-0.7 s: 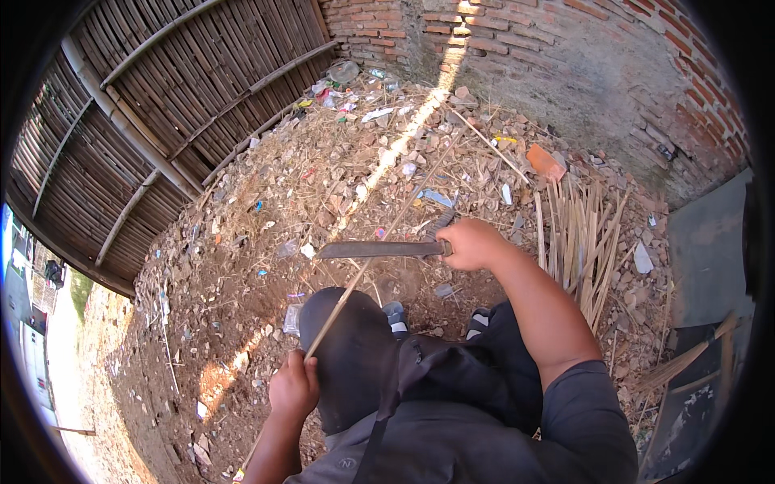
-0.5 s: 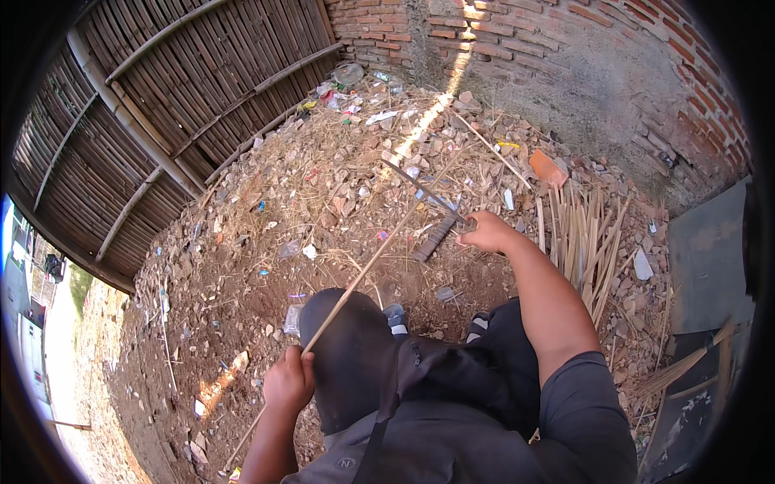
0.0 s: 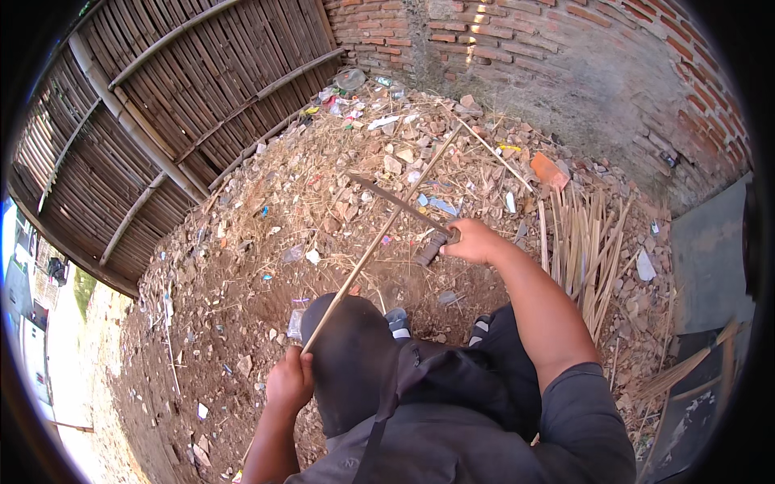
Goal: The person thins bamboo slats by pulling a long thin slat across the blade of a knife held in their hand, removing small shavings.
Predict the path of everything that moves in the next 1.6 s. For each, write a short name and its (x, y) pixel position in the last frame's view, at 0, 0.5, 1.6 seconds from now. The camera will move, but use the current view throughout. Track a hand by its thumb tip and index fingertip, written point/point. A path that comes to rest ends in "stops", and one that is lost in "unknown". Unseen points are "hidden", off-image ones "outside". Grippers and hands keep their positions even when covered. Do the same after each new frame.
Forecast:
machete knife: (406, 207) (457, 184) (483, 165)
long thin bamboo slat: (356, 271) (363, 290) (377, 305)
left hand: (310, 356)/(301, 355) (316, 363)/(306, 359) (378, 380)/(383, 381)
right hand: (446, 254)/(451, 241) (461, 230)/(462, 228) (457, 200)/(454, 193)

